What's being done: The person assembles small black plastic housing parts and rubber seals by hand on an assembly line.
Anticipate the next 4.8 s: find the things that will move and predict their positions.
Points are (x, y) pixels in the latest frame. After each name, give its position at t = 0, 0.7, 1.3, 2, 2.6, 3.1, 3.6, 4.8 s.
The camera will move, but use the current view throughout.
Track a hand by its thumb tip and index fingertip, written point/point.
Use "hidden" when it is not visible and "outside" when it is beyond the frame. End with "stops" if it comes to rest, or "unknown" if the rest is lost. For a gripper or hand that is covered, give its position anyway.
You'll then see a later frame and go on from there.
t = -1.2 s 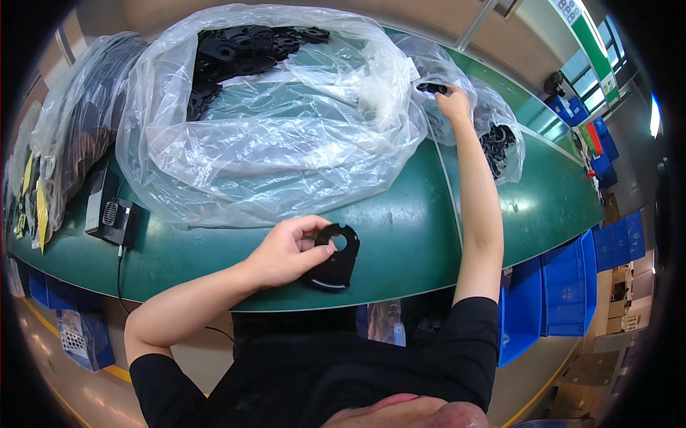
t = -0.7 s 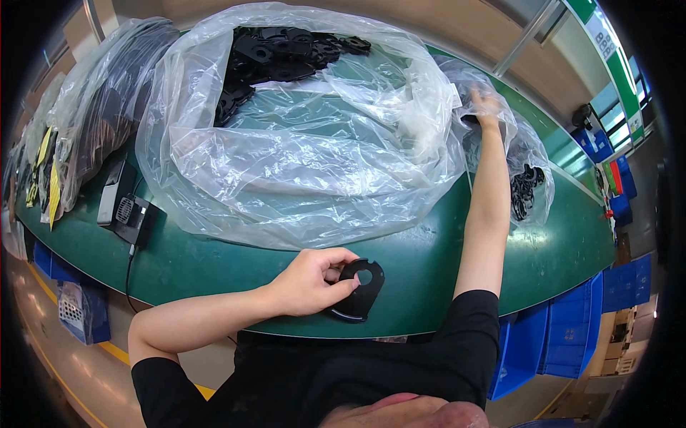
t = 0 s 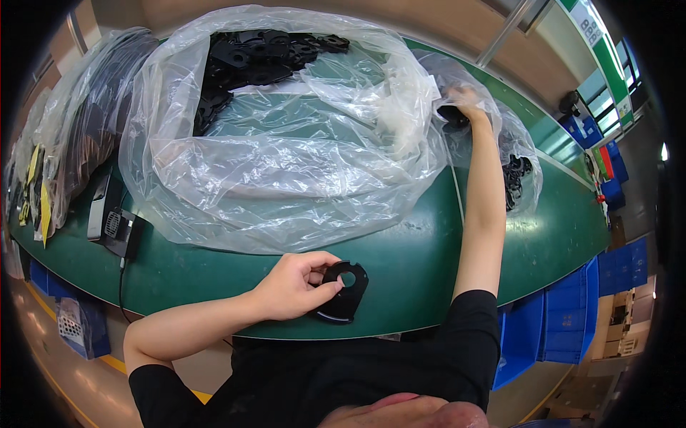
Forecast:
wide black plastic ring disc: hidden hidden hidden (466, 165) (381, 255) (340, 259) (343, 260) (343, 277)
left hand: (340, 284)/(346, 272) (337, 282)/(342, 269) (338, 283)/(343, 269) (335, 281)/(341, 268) (326, 258)/(336, 249) (325, 254)/(343, 250) (336, 266)/(346, 254) (335, 277)/(346, 266)
right hand: (445, 90)/(451, 90) (428, 89)/(442, 84) (432, 122)/(437, 111) (467, 170)/(470, 158) (396, 259)/(397, 246) (358, 278)/(352, 271) (365, 265)/(364, 245) (512, 180)/(513, 178)

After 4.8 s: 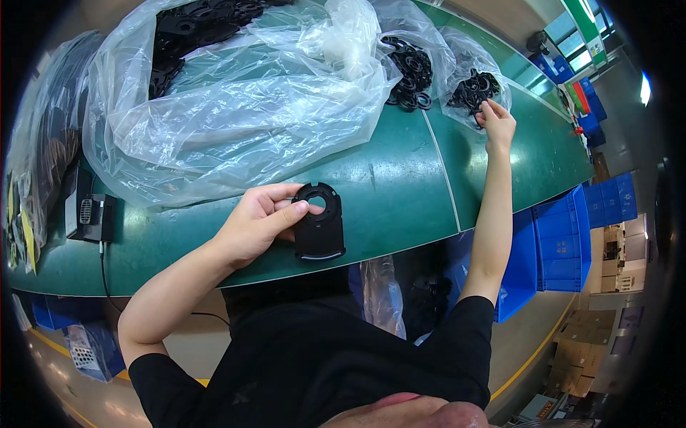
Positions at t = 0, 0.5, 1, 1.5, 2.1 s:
thin black seal ring: hidden (477, 107) (493, 105) (366, 183) (362, 197)
right hand: (483, 101)/(484, 101) (481, 104)/(485, 99) (495, 103)/(497, 99) (371, 199)/(369, 190) (363, 210)/(365, 172)

